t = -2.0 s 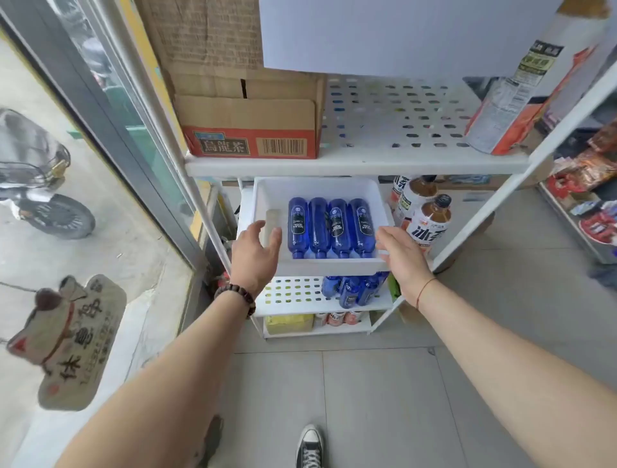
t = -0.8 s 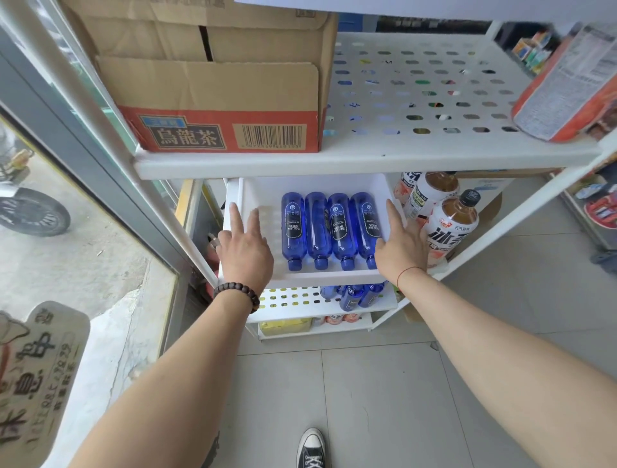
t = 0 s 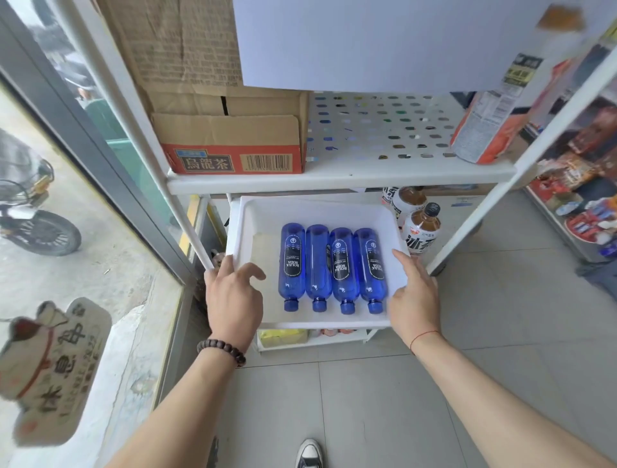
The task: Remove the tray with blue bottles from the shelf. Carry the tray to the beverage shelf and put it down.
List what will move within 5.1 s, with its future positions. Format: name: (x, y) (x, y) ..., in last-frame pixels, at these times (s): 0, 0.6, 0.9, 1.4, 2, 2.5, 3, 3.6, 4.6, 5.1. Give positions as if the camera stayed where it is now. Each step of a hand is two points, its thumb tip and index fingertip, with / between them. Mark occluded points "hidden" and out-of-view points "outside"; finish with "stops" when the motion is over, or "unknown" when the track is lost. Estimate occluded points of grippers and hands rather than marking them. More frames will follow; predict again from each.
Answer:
white plastic tray: (318, 262) (492, 440) outside outside outside outside outside outside outside outside
blue soda bottle: (371, 268) outside outside outside outside outside outside outside outside outside
blue soda bottle: (344, 269) (532, 455) outside outside outside outside outside outside outside outside
blue soda bottle: (318, 267) (482, 443) outside outside outside outside outside outside (616, 3) outside
blue soda bottle: (292, 265) (436, 434) outside outside outside outside outside outside (607, 4) outside
left hand: (236, 296)/(259, 279) (329, 432)/(324, 368) outside/(454, 436) (598, 406)/outside outside outside outside outside (576, 10)/(579, 14) outside
right hand: (411, 297)/(396, 252) outside outside outside outside outside outside outside outside outside

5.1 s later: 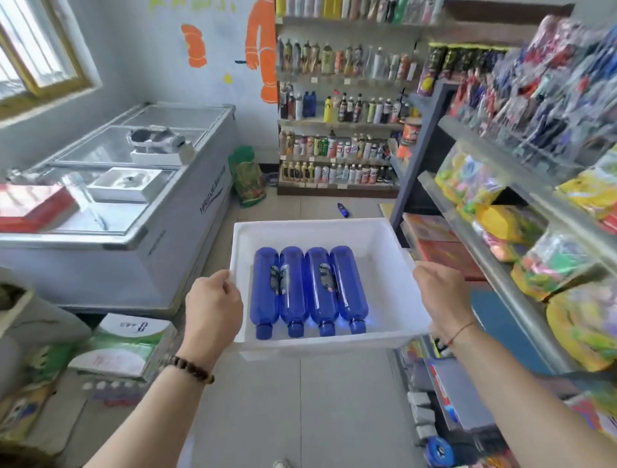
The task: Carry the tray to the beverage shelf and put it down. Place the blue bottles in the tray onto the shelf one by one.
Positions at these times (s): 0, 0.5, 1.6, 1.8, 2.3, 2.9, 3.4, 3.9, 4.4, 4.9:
white plastic tray: (323, 286) (306, 188) (307, 118) (305, 113) (306, 126) (310, 156) (309, 179) (307, 196) (306, 205) (306, 203)
blue soda bottle: (349, 288) (319, 175) (314, 105) (311, 100) (316, 113) (318, 146) (316, 172) (313, 190) (311, 198) (312, 196)
blue soda bottle: (322, 290) (302, 182) (306, 111) (304, 105) (310, 118) (312, 149) (311, 174) (309, 192) (307, 199) (305, 198)
blue soda bottle: (294, 290) (284, 177) (295, 107) (294, 100) (302, 115) (306, 148) (305, 172) (304, 191) (301, 198) (300, 197)
blue soda bottle: (265, 290) (267, 173) (286, 102) (286, 96) (294, 112) (300, 146) (300, 171) (298, 189) (296, 197) (295, 195)
left hand: (218, 284)/(217, 299) (235, 179)/(234, 187) (267, 110)/(267, 113) (268, 104)/(269, 106) (280, 117)/(281, 117) (288, 150)/(289, 152) (289, 174)/(290, 175) (288, 192)/(289, 194) (289, 199)/(289, 201) (292, 197)/(290, 196)
right hand: (420, 275)/(433, 287) (369, 179)/(373, 182) (344, 113)/(346, 114) (338, 109)/(339, 109) (332, 121)/(332, 122) (329, 150)/(330, 152) (327, 176)/(327, 176) (323, 192)/(324, 193) (323, 201)/(324, 202) (319, 201)/(322, 198)

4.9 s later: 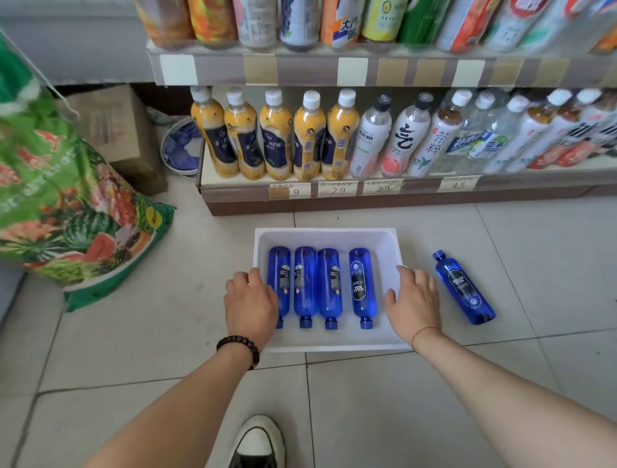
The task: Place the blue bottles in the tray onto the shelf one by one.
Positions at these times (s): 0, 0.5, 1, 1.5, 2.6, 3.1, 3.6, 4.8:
blue soda bottle: (279, 284) (290, 295) stops
left hand: (268, 289)/(258, 282) (288, 241)/(284, 242) (335, 180)/(331, 188) (363, 53)/(353, 67) (332, 164)/(320, 167) (347, 186)/(336, 188) (328, 215)/(320, 210) outside
right hand: (394, 295)/(403, 273) (389, 228)/(384, 215) (408, 195)/(398, 185) (393, 100)/(388, 83) (366, 208)/(359, 205) (353, 289)/(366, 272) (358, 294)/(385, 278) unknown

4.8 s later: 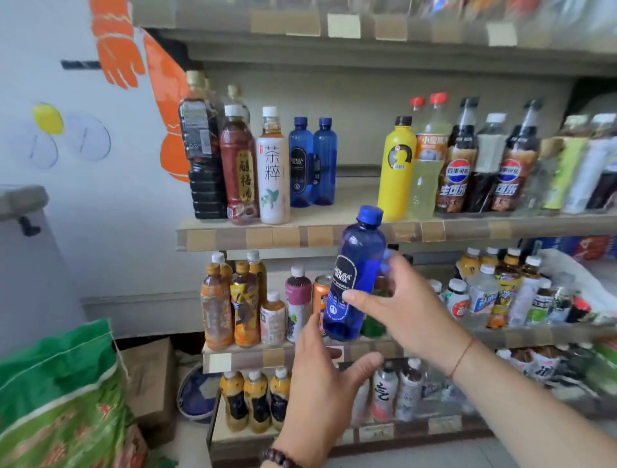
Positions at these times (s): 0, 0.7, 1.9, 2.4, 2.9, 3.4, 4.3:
blue soda bottle: (353, 275) (316, 158) (301, 167) stops
left hand: (378, 353)/(331, 305) (316, 245)/(305, 233) (293, 260)/(278, 241) (303, 276)/(286, 258) (288, 253)/(272, 232) (294, 308)/(282, 298) outside
right hand: (345, 294)/(358, 261) (309, 170)/(322, 159) (299, 175)/(306, 159) (296, 200)/(309, 185) (305, 192)/(321, 175) (328, 315)/(330, 304) outside

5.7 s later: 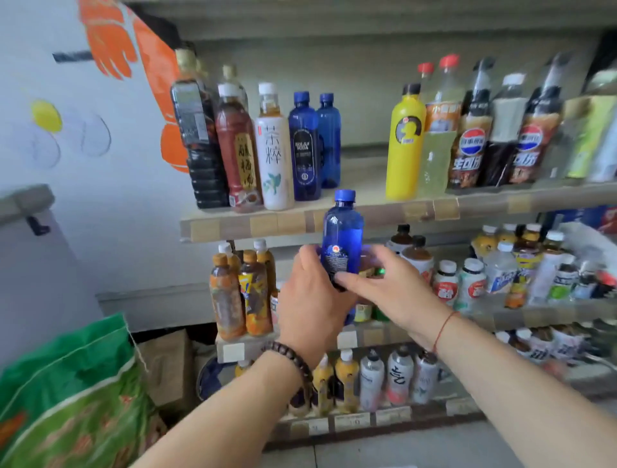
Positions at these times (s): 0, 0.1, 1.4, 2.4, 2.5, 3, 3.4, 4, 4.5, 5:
blue soda bottle: (342, 249) (343, 206) (306, 147) (306, 154) stops
blue soda bottle: outside outside outside outside outside outside outside outside (354, 381) (374, 234)
left hand: (361, 282)/(325, 257) (363, 241)/(325, 219) (292, 150)/(292, 146) (312, 351)/(304, 345) (314, 395)/(306, 387) outside outside outside (367, 420)/(355, 376) (384, 264)/(360, 230)
right hand: (335, 277)/(348, 251) (333, 238)/(341, 219) (302, 158)/(309, 141) (337, 355)/(334, 345) (341, 397)/(338, 386) outside outside outside (354, 415)/(356, 374) (364, 252)/(371, 229)

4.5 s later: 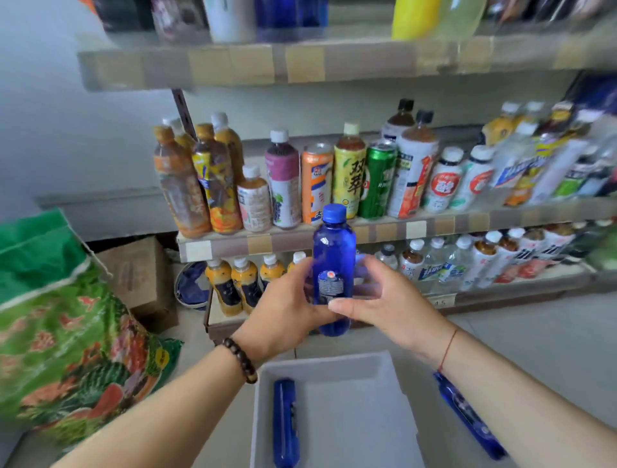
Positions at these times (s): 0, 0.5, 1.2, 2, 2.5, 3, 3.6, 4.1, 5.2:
blue soda bottle: (334, 270) outside outside outside outside stops
blue soda bottle: (285, 424) (285, 424) (285, 424) (285, 424) (285, 424) (285, 424) (281, 415) (300, 372) outside
left hand: (346, 311)/(335, 269) (388, 100)/(353, 49) outside outside (288, 19)/(271, 5) (282, 336)/(275, 321) (259, 408)/(258, 388) (302, 393)/(299, 348) (411, 5)/outside
right hand: (331, 306)/(336, 266) (358, 78)/(371, 45) outside outside outside (304, 367)/(298, 367) (268, 444)/(285, 436) (294, 364)/(309, 369) (355, 50)/outside

